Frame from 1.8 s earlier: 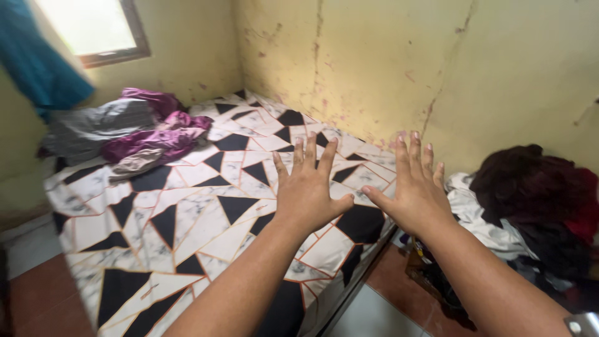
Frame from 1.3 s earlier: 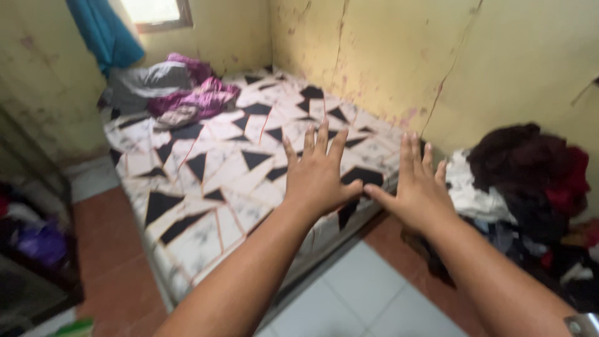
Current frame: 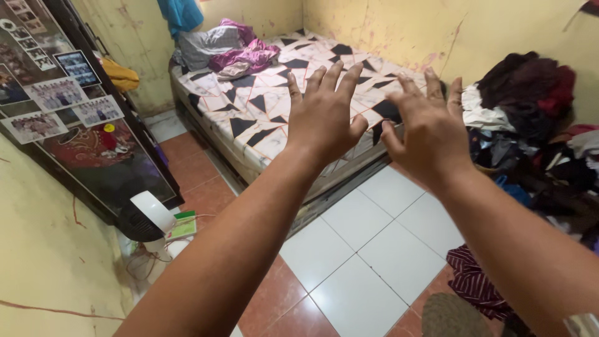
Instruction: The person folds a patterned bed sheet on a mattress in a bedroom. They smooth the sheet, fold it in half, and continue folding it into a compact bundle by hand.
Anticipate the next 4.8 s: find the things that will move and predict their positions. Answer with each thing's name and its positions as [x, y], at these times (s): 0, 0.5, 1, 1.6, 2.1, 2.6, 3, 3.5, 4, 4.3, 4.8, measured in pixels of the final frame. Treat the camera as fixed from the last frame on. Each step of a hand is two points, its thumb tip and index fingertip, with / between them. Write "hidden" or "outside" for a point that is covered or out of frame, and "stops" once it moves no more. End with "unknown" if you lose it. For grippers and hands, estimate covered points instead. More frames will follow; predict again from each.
left hand: [363, 120]/[356, 63] [439, 245]/[436, 179] [504, 327]/[495, 278] [412, 205]/[407, 164] [372, 159]/[367, 107] [359, 136]/[353, 96] [367, 92]/[363, 58] [367, 75]/[363, 45] [349, 52]/[346, 28] [353, 42]/[353, 19] [389, 42]/[392, 21]
right hand: [384, 124]/[390, 97] [472, 239]/[486, 203] [527, 318]/[544, 279] [447, 208]/[456, 169] [405, 158]/[419, 115] [383, 129]/[392, 93] [390, 89]/[403, 57] [392, 69]/[407, 44] [374, 61]/[387, 41] [376, 49]/[389, 33] [407, 43]/[422, 32]

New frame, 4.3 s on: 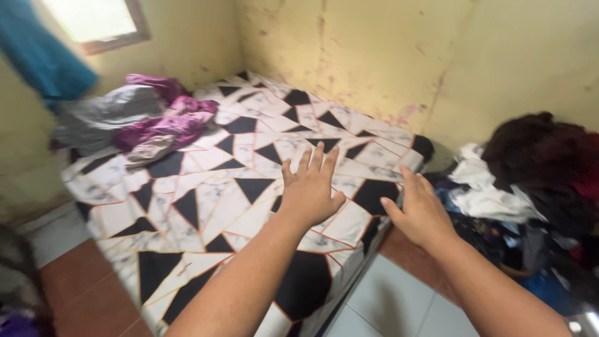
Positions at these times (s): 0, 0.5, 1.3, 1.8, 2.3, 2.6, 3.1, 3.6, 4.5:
white and black geometric patterned bed sheet: [243, 175] [243, 175] [243, 175] [243, 175] [243, 175] [243, 175] [243, 175] [243, 175] [366, 138]
left hand: [340, 196]/[333, 148] [397, 163]/[396, 125] [451, 97]/[444, 71] [461, 84]/[459, 62] [454, 90]/[449, 72] [455, 88]/[451, 73] [427, 137]/[428, 124] [405, 151]/[409, 140] [427, 138]/[422, 140]
right hand: [386, 201]/[406, 166] [429, 164]/[450, 141] [482, 103]/[507, 84] [488, 96]/[511, 79] [496, 82]/[515, 71] [479, 91]/[492, 80] [432, 145]/[444, 143] [406, 152]/[415, 151] [410, 151]/[421, 146]

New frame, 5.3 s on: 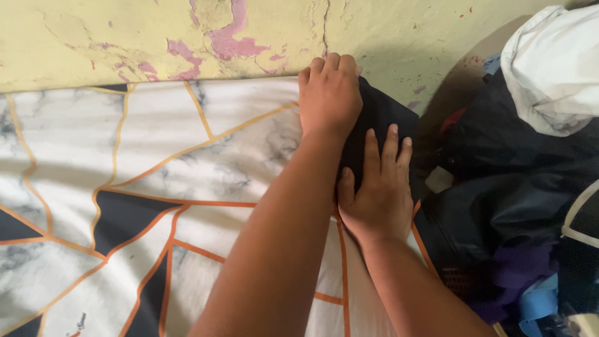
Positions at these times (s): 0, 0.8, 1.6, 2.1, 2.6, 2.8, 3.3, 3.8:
left hand: [356, 72]/[350, 74] [383, 91]/[370, 68] [367, 100]/[368, 97] [377, 92]/[382, 94] [386, 86]/[382, 74] [376, 89]/[357, 96] [367, 91]/[365, 93] [382, 88]/[374, 75]
right hand: [349, 173]/[374, 133] [350, 177]/[374, 137] [346, 172]/[373, 135] [339, 172]/[370, 136] [336, 173]/[371, 136] [346, 167]/[370, 134] stops

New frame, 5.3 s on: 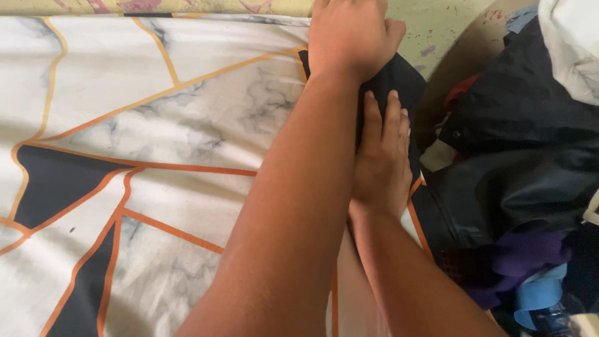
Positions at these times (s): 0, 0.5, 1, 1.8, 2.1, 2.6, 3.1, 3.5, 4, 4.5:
white and black geometric patterned bed sheet: [124, 167] [125, 166] [129, 170] [130, 169] [130, 169] [129, 170] [129, 170] [132, 172] [130, 173] [131, 182]
left hand: [391, 22]/[377, 17] [390, 22]/[377, 16] [391, 19]/[377, 1] [362, 25]/[360, 6] [367, 18]/[367, 7] [398, 4]/[377, 30] [421, 54]/[391, 51] [430, 79]/[400, 58] [417, 53]/[402, 61] [387, 82]/[382, 67]
right hand: [333, 131]/[372, 92] [332, 132]/[371, 92] [341, 134]/[374, 93] [342, 135]/[375, 94] [341, 133]/[374, 92] [341, 137]/[376, 91] [341, 136]/[381, 91] stops

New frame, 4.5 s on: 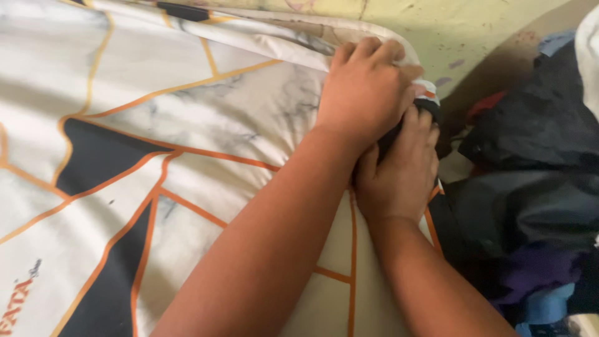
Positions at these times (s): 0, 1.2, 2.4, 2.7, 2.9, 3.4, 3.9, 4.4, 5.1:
white and black geometric patterned bed sheet: [167, 159] [99, 202] [109, 198] [106, 200] [101, 197] [85, 196] stops
left hand: [421, 88]/[417, 73] [353, 113]/[352, 98] [348, 143]/[342, 91] [345, 145]/[341, 93] [345, 145]/[340, 93] [346, 149]/[339, 96] [344, 148]/[339, 95] [345, 149]/[339, 97] [347, 152]/[340, 98]
right hand: [364, 137]/[412, 99] [368, 150]/[426, 103] [371, 143]/[407, 101] [370, 144]/[406, 110] [368, 145]/[401, 119] [368, 150]/[392, 128] [383, 189]/[433, 154] [384, 195]/[415, 183] [366, 203]/[396, 179]

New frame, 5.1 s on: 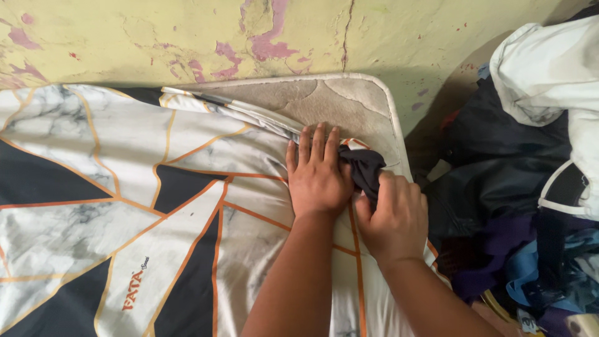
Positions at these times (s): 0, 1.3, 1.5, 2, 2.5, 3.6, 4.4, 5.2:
white and black geometric patterned bed sheet: [185, 204] [182, 204] [155, 212] [109, 226] outside stops
left hand: [345, 164]/[335, 127] [366, 174]/[367, 154] [345, 144]/[342, 100] [334, 155]/[326, 126] [313, 176]/[285, 156] [312, 133]/[322, 119] [219, 133]/[205, 120] [232, 174]/[222, 150]
right hand: [363, 196]/[380, 176] [346, 221]/[359, 208] [331, 279]/[344, 264] outside/[312, 318] [247, 201]/[243, 178] [225, 132]/[227, 118] [246, 140]/[248, 123] [279, 210]/[281, 180]

